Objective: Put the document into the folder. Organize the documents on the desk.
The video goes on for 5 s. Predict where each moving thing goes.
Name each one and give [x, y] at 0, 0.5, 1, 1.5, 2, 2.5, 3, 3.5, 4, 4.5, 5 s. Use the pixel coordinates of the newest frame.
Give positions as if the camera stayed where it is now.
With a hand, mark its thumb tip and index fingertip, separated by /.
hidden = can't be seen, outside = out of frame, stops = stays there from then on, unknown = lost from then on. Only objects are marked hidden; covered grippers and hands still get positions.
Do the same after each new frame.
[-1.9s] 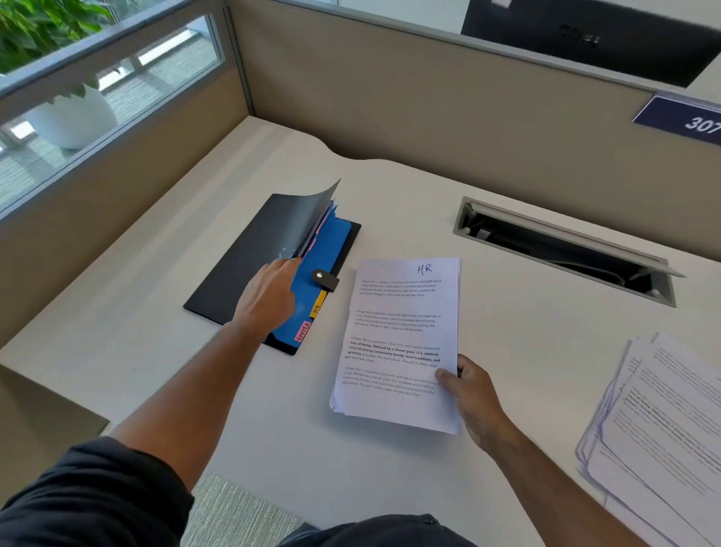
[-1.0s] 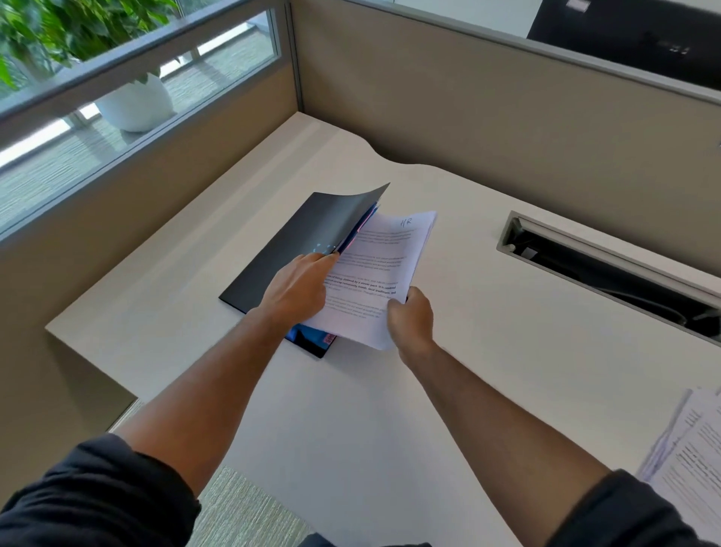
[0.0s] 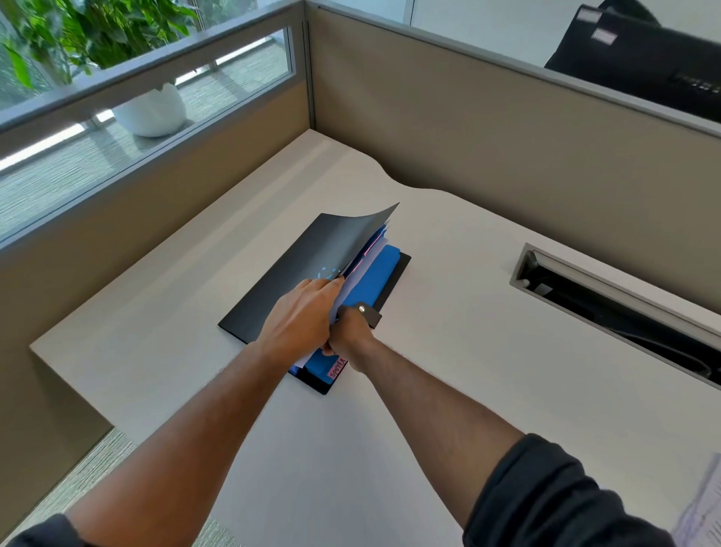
black expanding folder: [306, 276] [315, 292] [465, 407] stops
papers marked SPORTS: [705, 513] [705, 513] [705, 513] [705, 513] [705, 513] [709, 538] [704, 530] [702, 516] [703, 515] [619, 458] [573, 470]
left hand: [332, 311]/[338, 281] [340, 341]/[357, 288] [368, 373]/[384, 343] [479, 448]/[489, 420] outside/[680, 545] outside outside outside outside [653, 512]/[614, 479] [603, 511]/[585, 463]
right hand: [334, 331]/[324, 330] [348, 347]/[347, 340] [462, 451]/[452, 432] [578, 543]/[571, 526] outside outside outside outside outside outside outside

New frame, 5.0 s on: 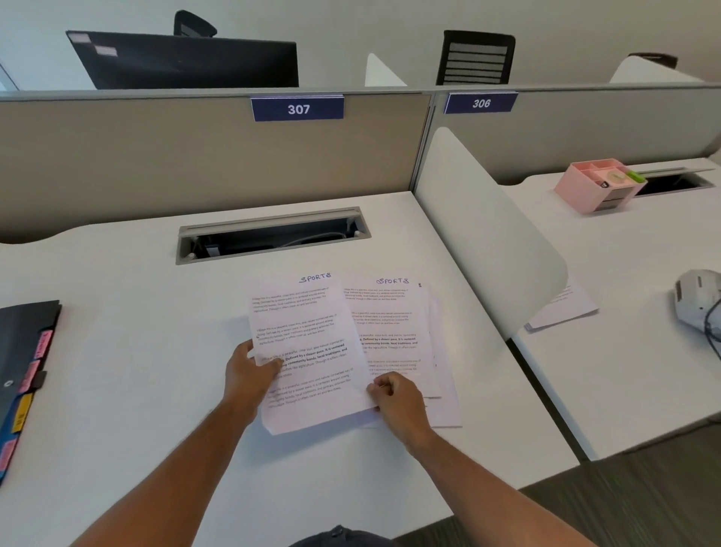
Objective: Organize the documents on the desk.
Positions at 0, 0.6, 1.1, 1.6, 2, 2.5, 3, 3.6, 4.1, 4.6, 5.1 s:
papers marked SPORTS: [309, 352] [280, 368] [278, 368] [245, 382] [274, 373] [277, 370] [277, 370] [277, 371] [272, 372] [276, 371] [278, 372]
sheet marked SPORTS: [389, 333] [378, 335] [382, 323] [302, 335] [265, 368] [270, 367] [270, 367] [270, 367] [264, 369] hidden hidden
sheet marked SPORTS: hidden hidden hidden [354, 328] [354, 328] [354, 328] [351, 332] [372, 322] [319, 312] [248, 363] [256, 367]
left hand: [277, 362]/[260, 344] [248, 374]/[239, 363] [238, 373]/[235, 361] [227, 373]/[240, 376] [237, 372]/[241, 370] [236, 373]/[240, 369] [236, 374]/[239, 370] [235, 373]/[239, 368] [234, 372]/[239, 370] [231, 363]/[241, 372] [233, 373]/[239, 370]
right hand: [377, 386]/[379, 387] [404, 386]/[436, 378] [431, 362]/[431, 361] [370, 387]/[365, 377] [332, 405]/[328, 402] [388, 378]/[430, 377] [404, 376]/[424, 370] [439, 365]/[439, 364] [406, 350]/[404, 345] [342, 382]/[337, 382] [384, 369]/[414, 368]

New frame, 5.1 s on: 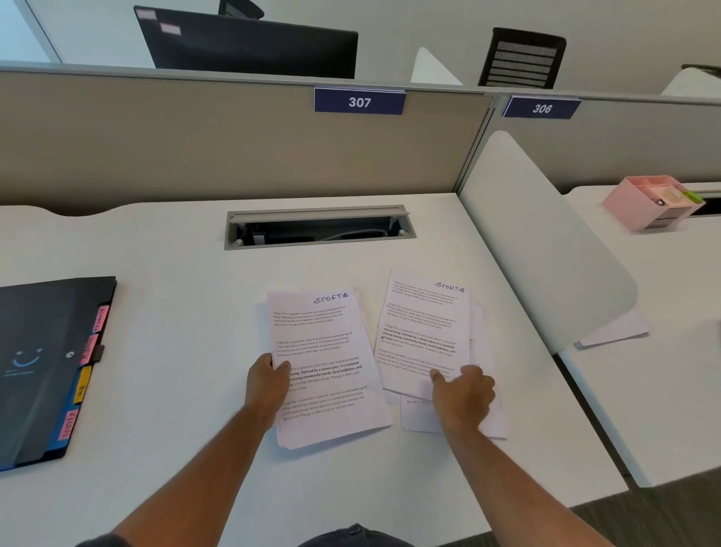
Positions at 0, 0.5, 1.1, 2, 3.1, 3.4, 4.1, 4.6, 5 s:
papers marked SPORTS: [326, 367] [325, 367] [324, 367] [325, 367] [328, 366] [322, 362] [317, 293] [318, 310] [289, 318]
sheet marked SPORTS: [425, 334] [423, 334] [438, 301] [457, 319] [329, 364] [322, 362] hidden hidden hidden
left hand: [283, 364]/[288, 361] [282, 365]/[288, 360] [282, 365]/[288, 361] [281, 364]/[287, 361] [288, 365]/[289, 359] [282, 363]/[283, 354] [264, 298]/[266, 277] [273, 333]/[275, 303] [249, 341]/[251, 319]
right hand: [432, 374]/[461, 376] [434, 383]/[469, 385] [481, 347]/[474, 356] [499, 356]/[488, 366] [382, 393]/[382, 400] [379, 380]/[386, 385] [358, 301]/[356, 282] [350, 337]/[348, 310] [335, 352]/[326, 330]

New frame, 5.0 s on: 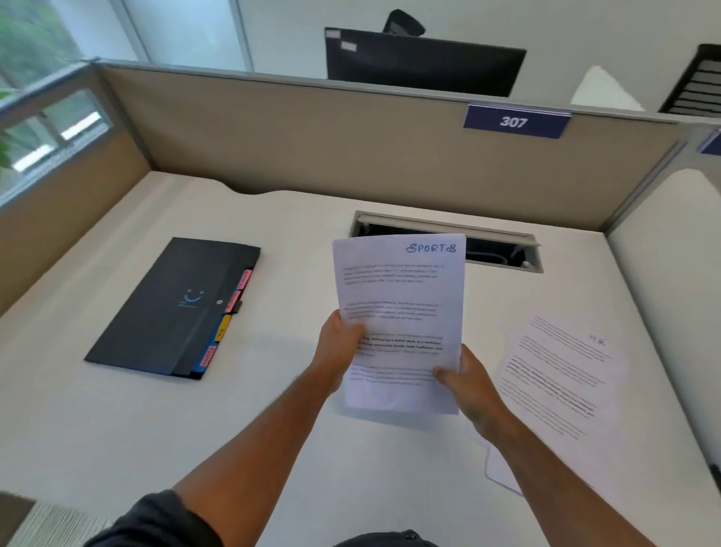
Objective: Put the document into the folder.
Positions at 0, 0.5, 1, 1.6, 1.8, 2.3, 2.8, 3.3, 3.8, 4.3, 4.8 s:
black expanding folder: [178, 305] [178, 305] [178, 305] [178, 305] [178, 305] [176, 302] [170, 297] [166, 294] [159, 286] [170, 294] [177, 302]
papers marked SPORTS: [400, 323] [349, 349] [338, 343] [323, 337] [319, 337] [316, 336] [294, 327] [266, 347] [270, 344] [283, 348] [338, 331]
left hand: [360, 333]/[366, 314] [314, 358]/[319, 345] [243, 344]/[242, 335] [226, 337]/[189, 308] [224, 334]/[195, 304] [206, 333]/[208, 319] [179, 316]/[192, 313] [175, 310]/[186, 305] [167, 310]/[178, 304] [195, 320]/[210, 304] [197, 328]/[208, 309]
right hand: [435, 369]/[432, 345] [394, 413]/[379, 397] [375, 409]/[367, 400] [355, 405]/[348, 396] [350, 404]/[344, 395] [347, 403]/[340, 394] [331, 386]/[322, 379] [319, 393]/[311, 392] [323, 391]/[315, 388] [335, 396]/[328, 392] [356, 397]/[351, 378]

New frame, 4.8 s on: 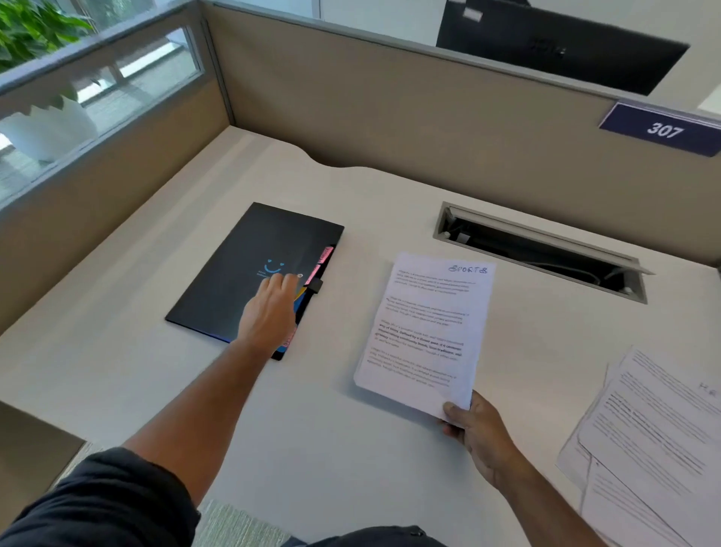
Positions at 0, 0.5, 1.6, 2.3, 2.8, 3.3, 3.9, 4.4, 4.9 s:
papers marked SPORTS: [428, 334] [414, 343] [416, 326] [416, 326] [416, 326] [416, 326] [415, 344] [401, 340] [382, 301]
left hand: [278, 306]/[291, 288] [285, 313]/[281, 298] [277, 302]/[282, 304] [263, 278]/[266, 275] [268, 281]/[271, 276] [270, 285]/[274, 281] [269, 287]/[274, 284] [269, 286]/[272, 283] [266, 282]/[269, 280]
right hand: [442, 407]/[438, 386] [437, 381]/[456, 369] [303, 296]/[308, 284] [320, 290]/[324, 284] [335, 297]/[329, 283] [393, 317]/[424, 305] [421, 354]/[466, 359] [440, 357]/[444, 350] [414, 319]/[418, 311]

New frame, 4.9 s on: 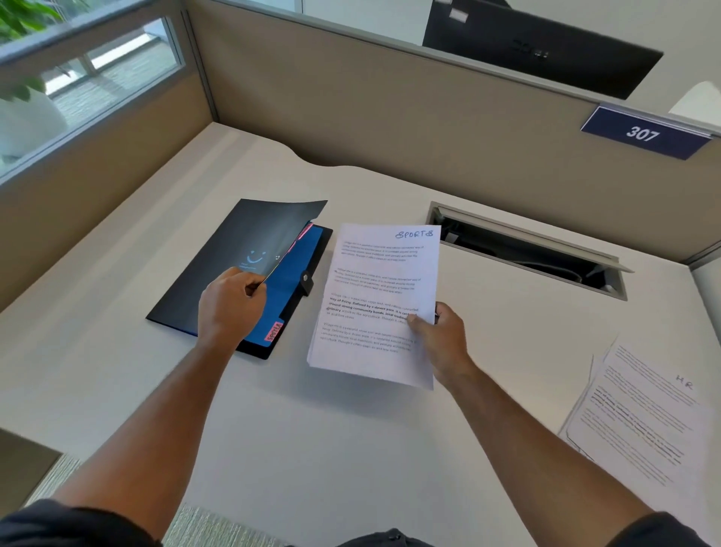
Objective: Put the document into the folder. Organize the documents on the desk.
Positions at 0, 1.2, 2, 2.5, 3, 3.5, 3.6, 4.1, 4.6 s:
black expanding folder: [240, 268] [248, 267] [251, 268] [253, 272] [256, 275] [276, 270] stops
papers marked SPORTS: [377, 302] [300, 278] [279, 270] hidden hidden hidden hidden hidden hidden
left hand: [259, 284]/[261, 282] [263, 280]/[266, 278] [263, 280]/[267, 276] [272, 287]/[277, 282] [290, 307]/[290, 298] [333, 324]/[334, 315] [354, 333]/[357, 325] [472, 395]/[478, 391] [579, 434]/[579, 423]
right hand: [409, 320]/[413, 313] [313, 283]/[312, 282] [276, 288]/[266, 290] [283, 290]/[283, 298] [321, 328]/[321, 313] [408, 403]/[398, 395] [421, 411]/[414, 403] [526, 440]/[517, 431] [646, 494]/[662, 490]

